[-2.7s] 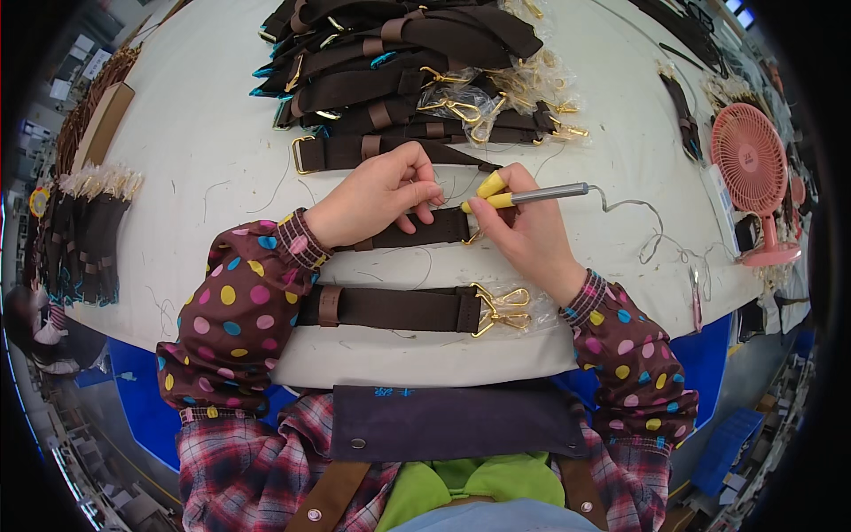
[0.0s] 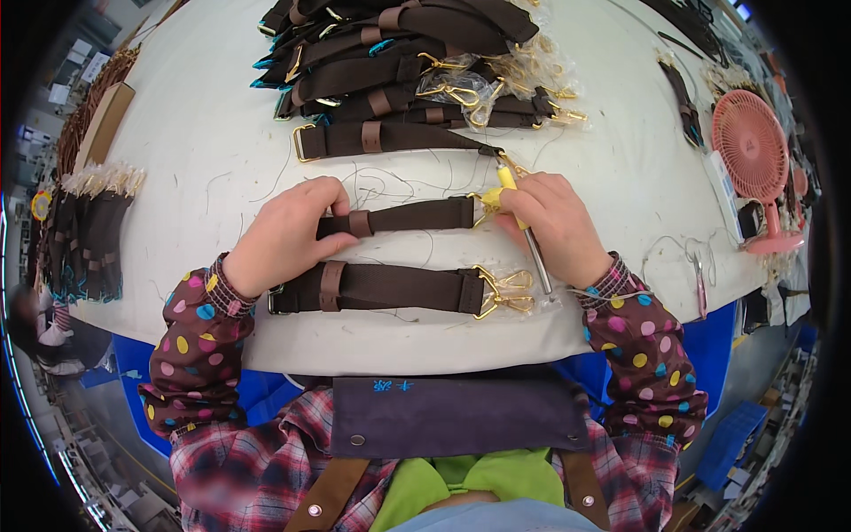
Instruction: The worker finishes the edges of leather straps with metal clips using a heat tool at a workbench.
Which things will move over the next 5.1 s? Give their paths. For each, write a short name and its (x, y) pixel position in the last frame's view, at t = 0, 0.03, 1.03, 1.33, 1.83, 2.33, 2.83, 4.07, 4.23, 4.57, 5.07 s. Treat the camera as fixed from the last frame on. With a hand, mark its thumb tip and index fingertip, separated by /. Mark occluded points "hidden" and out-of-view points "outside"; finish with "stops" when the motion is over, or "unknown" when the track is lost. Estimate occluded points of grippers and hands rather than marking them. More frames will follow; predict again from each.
yellow and silver heat pen: (524, 223) (525, 224) (535, 181) (531, 185) (529, 184) (547, 178) (531, 185) (536, 170) (535, 172) (533, 170) (550, 177)
brown strap with gold clip: (396, 218) (396, 209) (422, 203) (422, 202) (419, 202) (421, 208) (416, 218) (415, 213) (415, 214) (418, 213) (421, 208)
left hand: (341, 234)/(337, 208) (336, 229)/(335, 204) (444, 217)/(439, 205) (447, 215)/(436, 206) (445, 214)/(436, 205) (443, 211)/(435, 205) (442, 203)/(431, 201) (455, 175)/(447, 175) (458, 176)/(445, 176) (456, 174)/(446, 175) (429, 175)/(435, 155)
right hand: (507, 216)/(506, 203) (509, 215)/(508, 203) (476, 193)/(500, 190) (473, 199)/(496, 195) (472, 198)/(495, 193) (484, 187)/(505, 183) (473, 197)/(497, 192) (477, 175)/(501, 171) (477, 175)/(501, 172) (476, 176)/(499, 170) (489, 180)/(510, 178)

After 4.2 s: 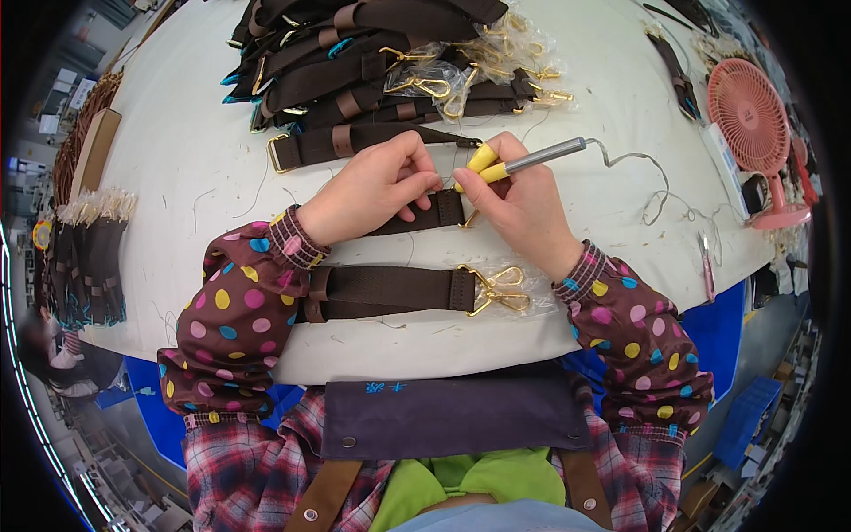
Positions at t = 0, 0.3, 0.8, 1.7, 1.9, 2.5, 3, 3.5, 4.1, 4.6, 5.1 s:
yellow and silver heat pen: (519, 165) (516, 163) (533, 170) hidden hidden (518, 169) (515, 168) (545, 187) (514, 217) (520, 298) (529, 170)
brown strap with gold clip: (396, 221) (399, 219) (399, 216) (400, 223) (400, 223) (395, 218) (395, 219) (413, 204) (397, 215) (391, 271) (393, 291)
left hand: (438, 177)/(425, 178) (436, 175)/(426, 176) (406, 179)/(410, 159) (442, 207)/(438, 199) (442, 206)/(438, 198) (437, 181)/(426, 178) (438, 182)/(427, 180) (442, 218)/(436, 175) (400, 183)/(394, 179) (344, 287)/(364, 248) (353, 151)/(371, 120)

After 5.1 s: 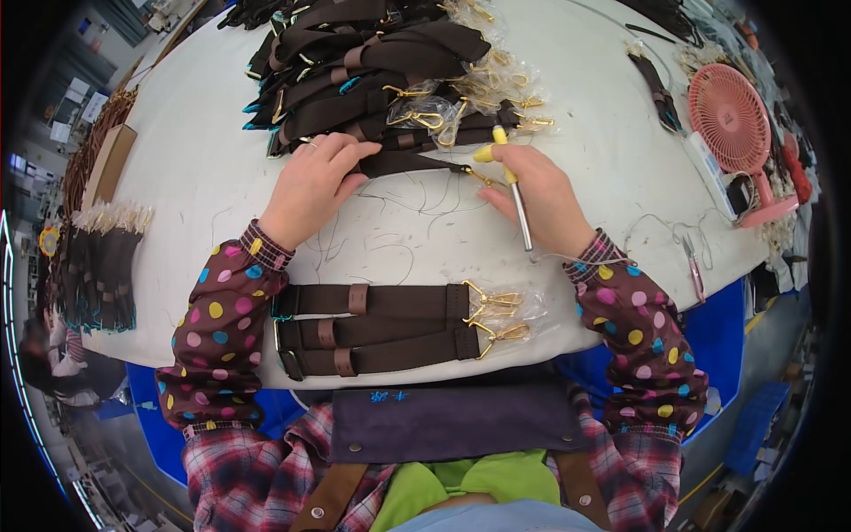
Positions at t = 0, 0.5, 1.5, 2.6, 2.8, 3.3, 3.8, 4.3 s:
yellow and silver heat pen: (515, 189) (512, 206) (495, 217) (509, 204) (509, 205) (498, 217) stops
brown strap with gold clip: (392, 162) (398, 194) (377, 221) (377, 214) (378, 213) (397, 214) (378, 212) (381, 217)
left hand: (359, 176)/(375, 148) (362, 216)/(384, 184) (419, 229)/(411, 219) (428, 231)/(424, 218) (423, 228)/(413, 219) (426, 251)/(429, 201) (426, 230)/(420, 218) (427, 234)/(415, 220)
right hand: (491, 185)/(500, 156) (492, 198)/(491, 183) (475, 209)/(472, 193) (472, 196)/(477, 173) (474, 197)/(478, 175) (467, 220)/(469, 193) (478, 215)/(478, 192) (478, 219)/(476, 200)

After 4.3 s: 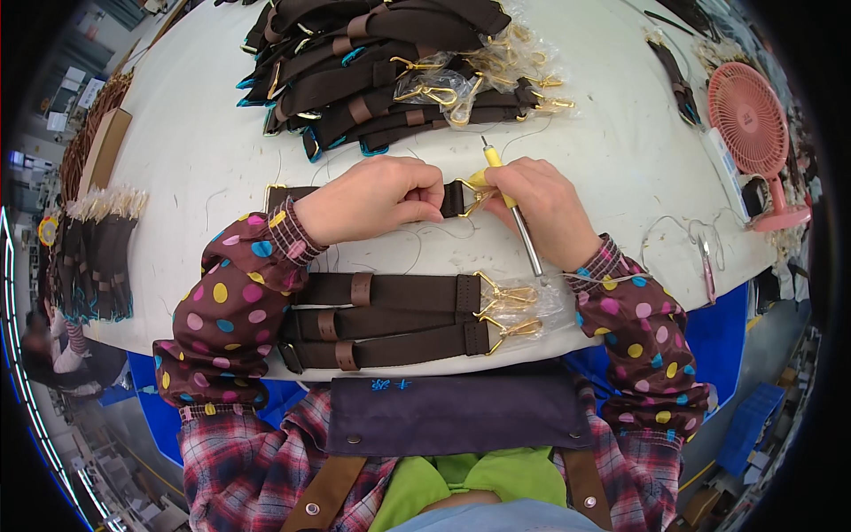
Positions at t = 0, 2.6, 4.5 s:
yellow and silver heat pen: (515, 209) (524, 182) (522, 175)
brown strap with gold clip: (386, 201) (385, 210) (400, 219)
left hand: (435, 219)/(422, 204) (443, 211)/(430, 200) (439, 173)/(427, 175)
right hand: (491, 204)/(490, 185) (472, 197)/(489, 188) (470, 179)/(486, 173)

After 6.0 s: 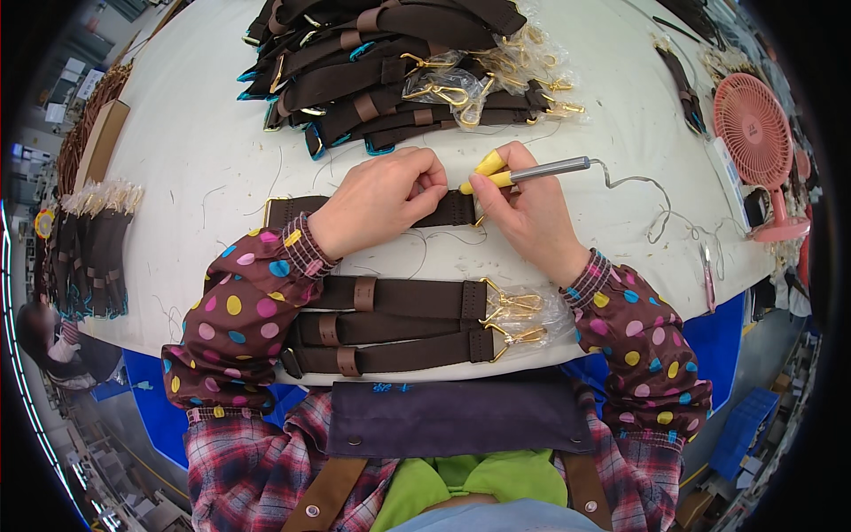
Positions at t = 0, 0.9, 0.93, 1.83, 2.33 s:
yellow and silver heat pen: (524, 174) (527, 214) (528, 213) (534, 184) (529, 187)
brown strap with gold clip: (412, 217) (396, 204) (396, 201) (414, 209) (411, 211)
left hand: (439, 191)/(429, 185) (369, 224)/(357, 199) (367, 225)/(357, 202) (442, 220)/(433, 212) (445, 218)/(433, 210)
right hand: (472, 179)/(487, 174) (504, 213)/(503, 188) (506, 213)/(504, 188) (472, 195)/(493, 192) (470, 198)/(494, 192)

